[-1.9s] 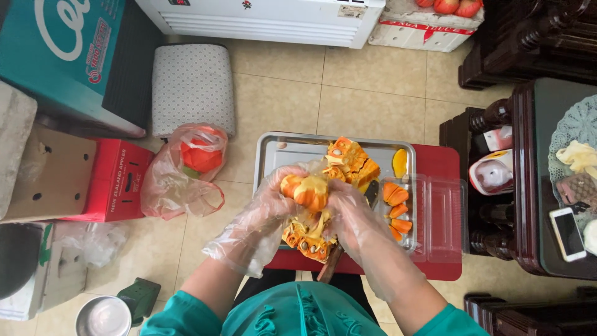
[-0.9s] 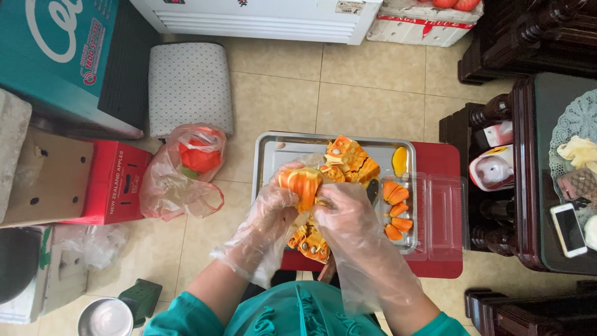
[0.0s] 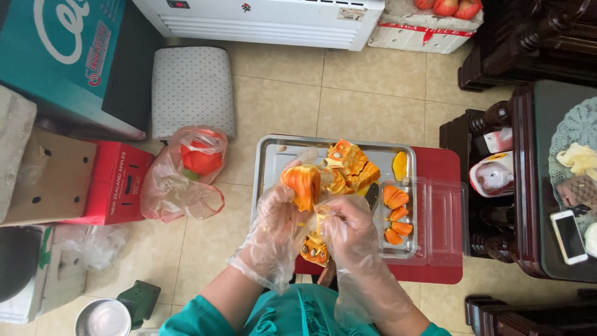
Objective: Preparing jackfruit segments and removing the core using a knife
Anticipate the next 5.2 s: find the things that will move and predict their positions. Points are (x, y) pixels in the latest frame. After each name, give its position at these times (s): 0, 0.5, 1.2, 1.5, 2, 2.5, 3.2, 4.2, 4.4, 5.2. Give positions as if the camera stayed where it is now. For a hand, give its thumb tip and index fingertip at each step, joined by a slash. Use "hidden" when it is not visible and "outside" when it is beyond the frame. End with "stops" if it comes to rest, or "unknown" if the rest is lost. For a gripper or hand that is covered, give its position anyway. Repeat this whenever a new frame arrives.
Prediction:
large orange jackfruit pod: (306, 187) (321, 180) (315, 185) (294, 168) (306, 168) (315, 173) (305, 177) (285, 168) (287, 169) (318, 199)
small orange jackfruit pod: (288, 178) (298, 180) (289, 181) (268, 167) (279, 171) (291, 184) (277, 178) (260, 172) (276, 185) (295, 186)
left hand: (297, 193)/(300, 161) (325, 200)/(303, 159) (307, 172)/(300, 170) (282, 162)/(276, 152) (314, 171)/(285, 154) (326, 187)/(295, 169) (312, 171)/(284, 163) (279, 158)/(275, 166) (277, 158)/(281, 157) (321, 194)/(310, 169)
right hand: (324, 210)/(322, 217) (340, 203)/(333, 209) (334, 213)/(332, 216) (353, 217)/(341, 209) (328, 197)/(331, 189) (322, 185)/(332, 184) (332, 193)/(328, 194) (329, 216)/(325, 209) (334, 210)/(333, 203) (343, 198)/(338, 193)

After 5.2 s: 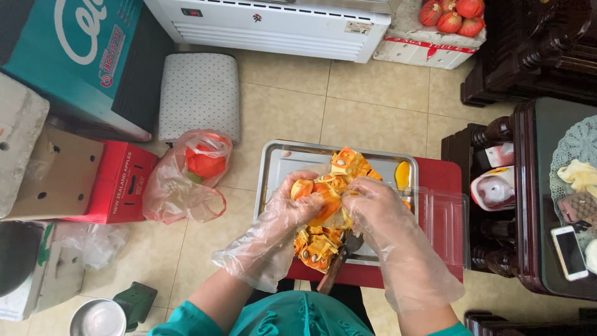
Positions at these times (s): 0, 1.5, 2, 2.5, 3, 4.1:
large orange jackfruit pod: (324, 203) (317, 209) (321, 215) (316, 207) (322, 204) (266, 171)
left hand: (327, 198)/(316, 173) (316, 200)/(327, 183) (318, 205)/(331, 190) (321, 191)/(334, 184) (316, 193)/(317, 173) (252, 168)/(274, 165)
right hand: (349, 203)/(343, 198) (345, 202)/(339, 189) (343, 213)/(333, 198) (334, 205)/(327, 187) (351, 215)/(344, 198) (319, 206)/(315, 203)

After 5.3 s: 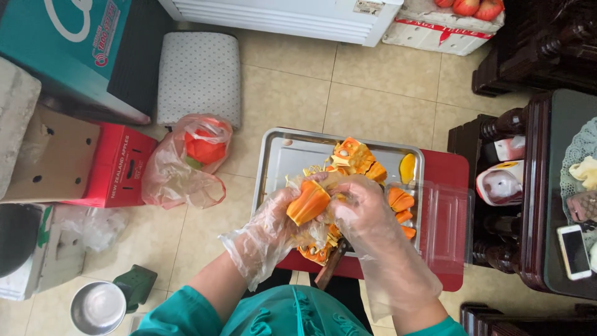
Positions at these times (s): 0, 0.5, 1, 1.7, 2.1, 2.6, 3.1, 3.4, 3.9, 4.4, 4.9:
large orange jackfruit pod: (308, 203) (328, 202) (334, 193) (293, 173) (285, 168) (313, 187) (363, 208) (422, 219) (396, 225) hidden hidden
small orange jackfruit pod: hidden hidden (311, 186) (273, 170) (282, 177) (293, 185) (322, 193) (298, 177) (311, 199) (319, 200) (309, 204)
left hand: (303, 186)/(322, 179) (320, 193)/(335, 180) (334, 208)/(316, 162) (283, 173)/(287, 157) (274, 163)/(288, 162) (306, 180)/(305, 168) (353, 196)/(330, 174) (327, 181)/(306, 165) (312, 175)/(319, 183) (303, 184)/(324, 173) (287, 191)/(299, 166)
right hand: (329, 202)/(333, 190) (343, 206)/(341, 195) (358, 206)/(348, 189) (327, 198)/(326, 194) (314, 216)/(316, 199) (339, 197)/(352, 166) (375, 202)/(373, 183) (429, 215)/(443, 200) (419, 217)/(426, 216) (343, 214)/(348, 186) (327, 210)/(323, 182)

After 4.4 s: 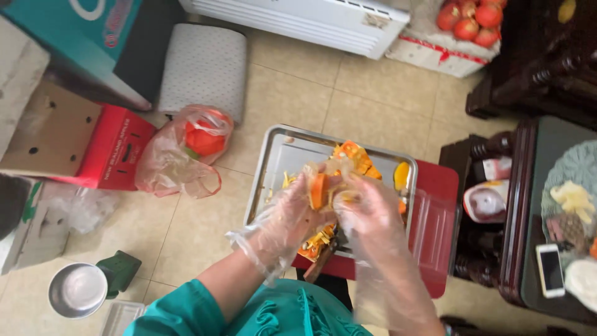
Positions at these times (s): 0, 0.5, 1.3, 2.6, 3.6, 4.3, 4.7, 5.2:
small orange jackfruit pod: (318, 190) (311, 189) (306, 199) (306, 186) (299, 196) (296, 181) (285, 173) (270, 169)
left hand: (305, 173)/(325, 165) (295, 170)/(305, 153) (318, 208)/(322, 185) (296, 177)/(301, 165) (300, 170)/(298, 176) (306, 177)/(296, 165) (274, 161)/(281, 158) (265, 159)/(283, 160)
right hand: (340, 205)/(348, 177) (327, 199)/(325, 172) (319, 205)/(321, 195) (311, 202)/(329, 196) (323, 202)/(330, 191) (315, 209)/(323, 180) (315, 215)/(313, 203) (325, 213)/(329, 187)

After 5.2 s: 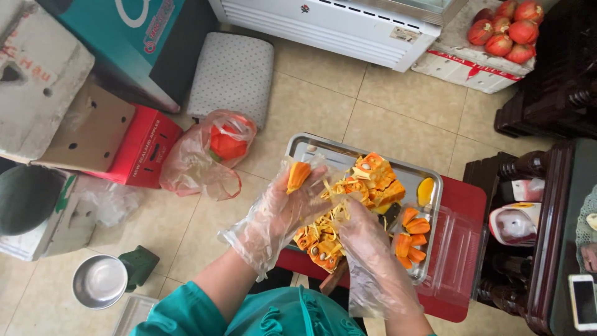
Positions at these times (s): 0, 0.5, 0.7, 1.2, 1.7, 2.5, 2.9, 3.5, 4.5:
small orange jackfruit pod: (298, 176) (347, 194) (362, 198) (441, 237) (417, 251) (425, 253) (425, 254) hidden hidden
left hand: (293, 166)/(311, 169) (341, 176)/(348, 187) (332, 169)/(358, 179) (332, 194)/(317, 171) (336, 205)/(328, 183) (331, 203)/(324, 199) (330, 211)/(323, 202) (322, 221)/(312, 208) (290, 210)/(277, 202)
right hand: (349, 225)/(355, 198) (351, 189)/(381, 170) (371, 201)/(377, 181) (449, 238)/(472, 231) (411, 260)/(425, 250) (410, 253)/(414, 248) (420, 246)/(412, 256) (402, 251)/(416, 237) (373, 233)/(371, 222)

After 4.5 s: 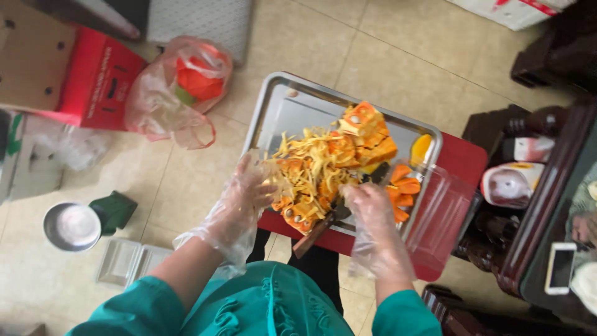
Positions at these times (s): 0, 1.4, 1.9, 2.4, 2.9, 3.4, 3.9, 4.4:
bunch of pale yellow jackfruit fibers: (312, 157) (312, 157) (306, 150) (287, 133) stops
left hand: (258, 169)/(245, 157) (259, 179)/(255, 166) (251, 183)/(245, 171) (247, 184)/(242, 175) (251, 185)/(247, 176) (244, 189)/(241, 176) (250, 186)/(248, 178) (253, 183)/(250, 177)
right hand: (353, 197)/(353, 185) (351, 165)/(360, 137) (314, 151)/(318, 145) (291, 139)/(286, 126) (327, 136)/(323, 129) (321, 164)/(320, 160) (350, 147)/(351, 146) (318, 151)/(324, 140)

